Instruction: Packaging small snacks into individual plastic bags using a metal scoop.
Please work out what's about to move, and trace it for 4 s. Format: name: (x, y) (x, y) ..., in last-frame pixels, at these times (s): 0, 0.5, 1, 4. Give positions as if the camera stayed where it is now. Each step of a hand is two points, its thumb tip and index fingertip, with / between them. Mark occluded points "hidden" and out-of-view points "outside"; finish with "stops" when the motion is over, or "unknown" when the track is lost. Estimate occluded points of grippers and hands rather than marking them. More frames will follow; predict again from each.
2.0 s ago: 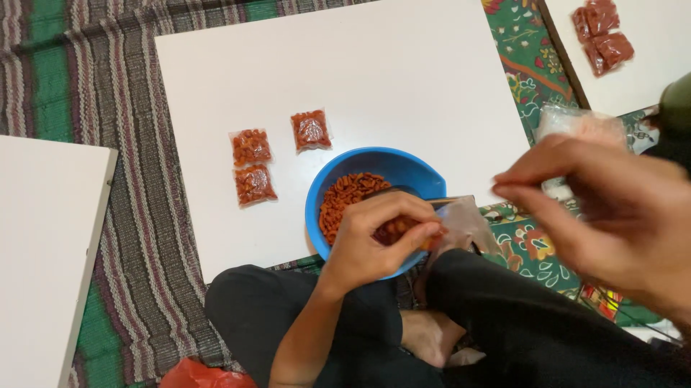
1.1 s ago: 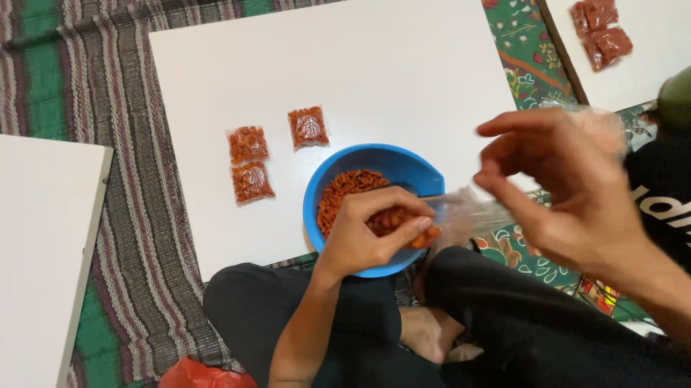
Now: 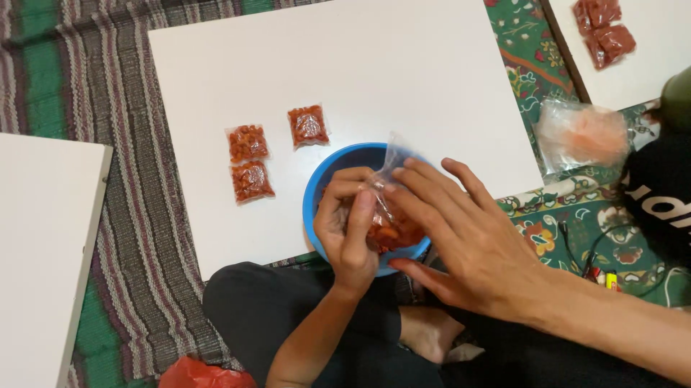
filled clear snack packet: (391, 221) (410, 200) (303, 162) (285, 149)
left hand: (367, 200)/(372, 195) (405, 221)/(396, 180) (304, 159)/(281, 146) (214, 378)/(243, 364)
right hand: (397, 268)/(388, 187) (418, 245)/(426, 149) (420, 243)/(408, 170) (428, 261)/(419, 263)

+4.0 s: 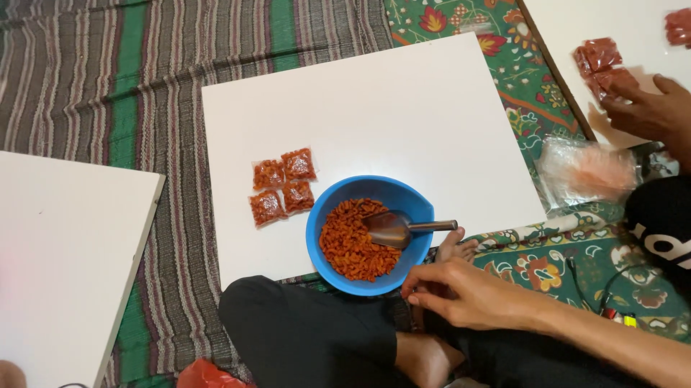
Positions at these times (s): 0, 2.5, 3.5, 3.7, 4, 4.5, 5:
small clear plastic bag: hidden (397, 273) (409, 267) (411, 268) (392, 217) (448, 218) (438, 248)
left hand: outside/(246, 387) (326, 375)/(328, 366) (374, 244)/(379, 209) (377, 251)/(389, 217) (376, 236)/(370, 218) (429, 255)/(418, 255) (410, 266)/(400, 239)
right hand: (419, 303)/(411, 305) (425, 278)/(408, 254) (450, 276)/(428, 265) (452, 275)/(417, 253) (450, 256)/(430, 218) (458, 252)/(453, 247) (467, 249)/(462, 259)

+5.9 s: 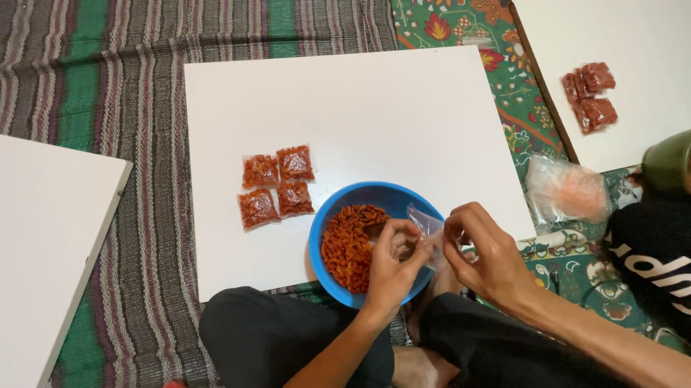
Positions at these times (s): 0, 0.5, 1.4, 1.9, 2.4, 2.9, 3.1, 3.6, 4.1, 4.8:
small clear plastic bag: (428, 235) (412, 241) (394, 270) (324, 222) (313, 210) (341, 217) (341, 217) (343, 218) (341, 218) (359, 233)
metal scoop: (403, 234) (403, 234) (403, 234) (397, 250) (391, 221) (398, 237) (384, 232) (389, 233) (393, 247) (433, 225)
left hand: (428, 245)/(420, 234) (409, 239)/(405, 249) (373, 278)/(398, 262) (344, 235)/(339, 224) (324, 208)/(335, 211) (337, 226)/(329, 216) (329, 226)/(331, 207) (340, 213)/(342, 220) (339, 224)/(341, 214) (360, 237)/(362, 221)
right hand: (445, 238)/(444, 238) (445, 247)/(426, 253) (451, 283)/(401, 268) (420, 257)/(413, 227) (405, 218)/(397, 204) (403, 231)/(396, 228) (392, 225)/(380, 223) (398, 226)/(383, 218) (405, 239)/(388, 226) (449, 210)/(434, 194)

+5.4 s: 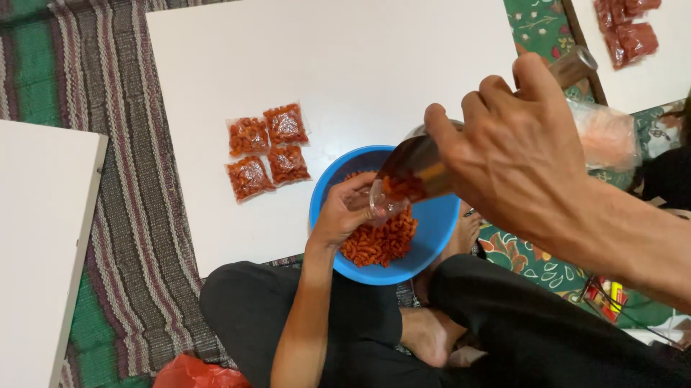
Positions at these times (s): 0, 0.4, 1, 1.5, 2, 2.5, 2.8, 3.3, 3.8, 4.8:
small clear plastic bag: (387, 200) (392, 202) (379, 208) (373, 190) (348, 169) (351, 184) (348, 180) (348, 180) (368, 192) (373, 195)
metal scoop: (426, 165) (440, 164) (426, 179) (463, 141) (434, 176) (396, 203) (397, 198) (422, 182) (429, 161) (435, 153)
left hand: (385, 216)/(384, 177) (386, 220)/(388, 181) (380, 220)/(382, 180) (371, 195)/(381, 180) (341, 168)/(354, 159) (363, 179)/(360, 173) (364, 179)/(350, 180) (359, 174)/(354, 173) (373, 205)/(372, 173) (375, 215)/(373, 176)
right hand: (449, 125)/(463, 109) (466, 122)/(473, 103) (450, 147)/(456, 120) (502, 96)/(500, 82) (451, 161)/(440, 145) (401, 184)/(394, 174) (410, 183)/(397, 175) (440, 161)/(430, 153) (464, 129)/(447, 114) (469, 107)/(460, 98)

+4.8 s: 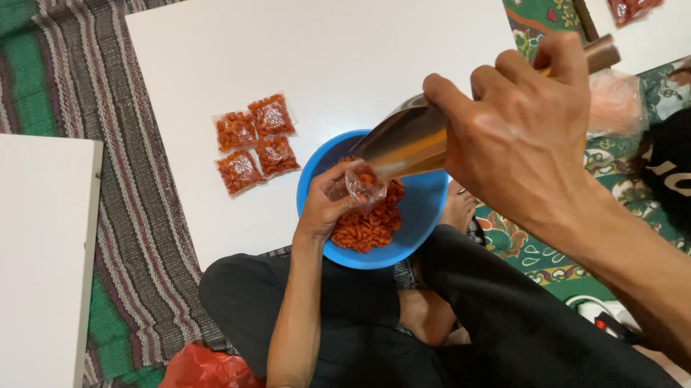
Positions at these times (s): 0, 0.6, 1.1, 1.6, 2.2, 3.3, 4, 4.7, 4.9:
small clear plastic bag: (365, 184) (348, 177) (368, 177) (385, 152) (390, 165) (389, 171) (387, 172) (403, 188) (401, 198)
metal scoop: (416, 138) (419, 161) (408, 196) stops
left hand: (367, 205)/(364, 166) (346, 171)/(350, 164) (358, 170)/(378, 166) (374, 170)/(375, 157) (386, 174)/(376, 170) (399, 193)/(388, 166) (394, 193)/(385, 181) (389, 198)/(392, 198) (390, 204)/(391, 204)
right hand: (446, 85)/(435, 77) (444, 149)/(428, 114) (378, 206)/(381, 185) (382, 175)/(394, 172) (401, 175)/(398, 164) (405, 168)/(409, 176) (405, 171)/(408, 173) (423, 173)/(409, 177) (416, 196)/(400, 199)

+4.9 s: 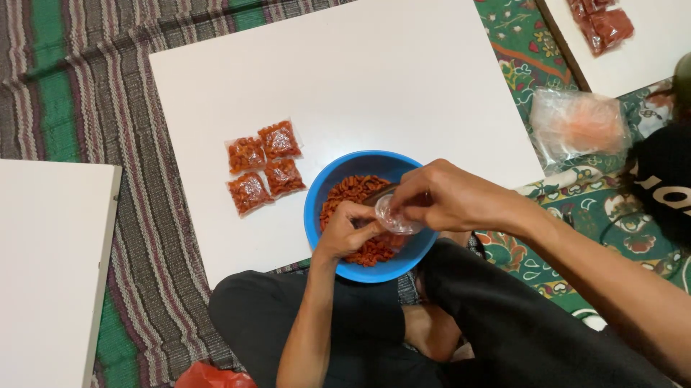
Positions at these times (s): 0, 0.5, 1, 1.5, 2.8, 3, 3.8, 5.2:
small clear plastic bag: (396, 219) (390, 227) (321, 197) (325, 195) (325, 192) (322, 187) (317, 177) (329, 194)
metal scoop: (391, 199) (393, 205) (395, 208) (383, 173) (413, 193) (420, 179) (392, 209) (418, 180)
left hand: (387, 225)/(388, 225) (399, 270)/(398, 244) (349, 201)/(345, 194) (346, 194)/(345, 188) (341, 196)/(340, 194) (345, 197)/(339, 191) (329, 183)/(339, 178) (344, 202)/(340, 197)
right hand: (409, 214)/(394, 218) (393, 240)/(385, 225) (410, 201)/(408, 184) (387, 175)/(386, 167) (431, 171)/(411, 163) (436, 161)/(418, 153) (397, 199)/(376, 195) (436, 158)/(423, 147)

